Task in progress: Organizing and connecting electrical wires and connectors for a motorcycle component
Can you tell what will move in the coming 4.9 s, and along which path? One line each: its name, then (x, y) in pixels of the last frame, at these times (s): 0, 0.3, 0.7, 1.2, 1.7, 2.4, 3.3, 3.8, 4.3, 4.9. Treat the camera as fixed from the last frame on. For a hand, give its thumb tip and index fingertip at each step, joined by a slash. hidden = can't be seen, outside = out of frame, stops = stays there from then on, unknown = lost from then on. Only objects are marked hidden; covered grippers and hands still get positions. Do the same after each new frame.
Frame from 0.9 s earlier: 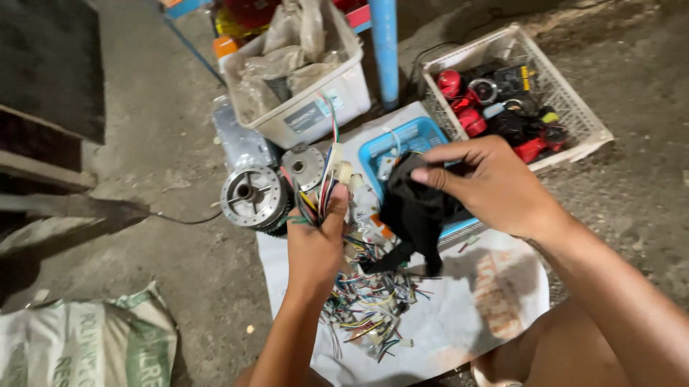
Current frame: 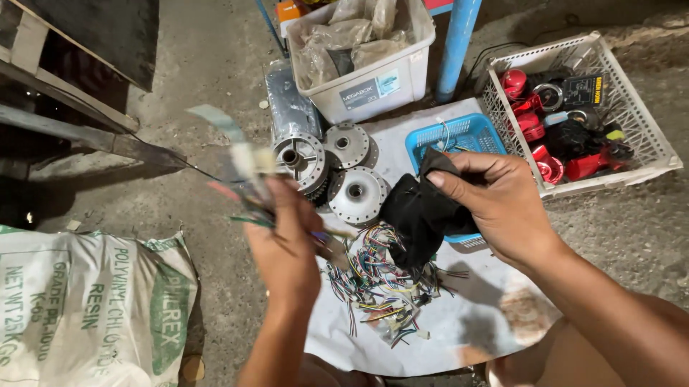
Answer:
bundle of colored wires with white connectors: (262, 199) (339, 216) (237, 236) (330, 234) (190, 245) (334, 230) (331, 227) (328, 223) (320, 221) (323, 222)
black cloth: (422, 210) (417, 203) (413, 216) (405, 223) (405, 229) (404, 225) (393, 228) (399, 241) (386, 245) (391, 244)
left hand: (265, 175)/(296, 191) (385, 214)/(384, 194) (264, 208)/(282, 199) (365, 237)/(366, 233) (199, 210)/(203, 185) (373, 231)/(378, 226) (366, 228)/(369, 221) (358, 231)/(365, 228) (345, 226)/(356, 225) (351, 230)/(357, 235)
right hand: (430, 179)/(437, 182) (427, 164)/(411, 179) (403, 193)/(400, 199) (398, 197)/(391, 198) (410, 193)/(400, 192) (395, 201)/(403, 210) (386, 206)/(378, 202) (391, 232)/(378, 208) (372, 242)/(364, 234) (377, 221)/(367, 224)

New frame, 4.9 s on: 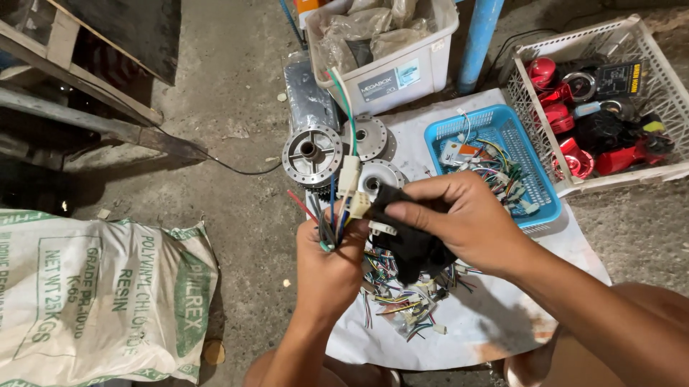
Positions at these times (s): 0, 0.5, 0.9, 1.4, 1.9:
left hand: (367, 223)/(373, 229) (374, 231)/(374, 239) (370, 226)/(374, 222) (372, 215)/(380, 230) (382, 223)/(382, 216)
right hand: (394, 215)/(384, 217) (394, 252)/(376, 223) (399, 209)/(393, 207) (393, 211)/(393, 194) (406, 199)/(398, 188)

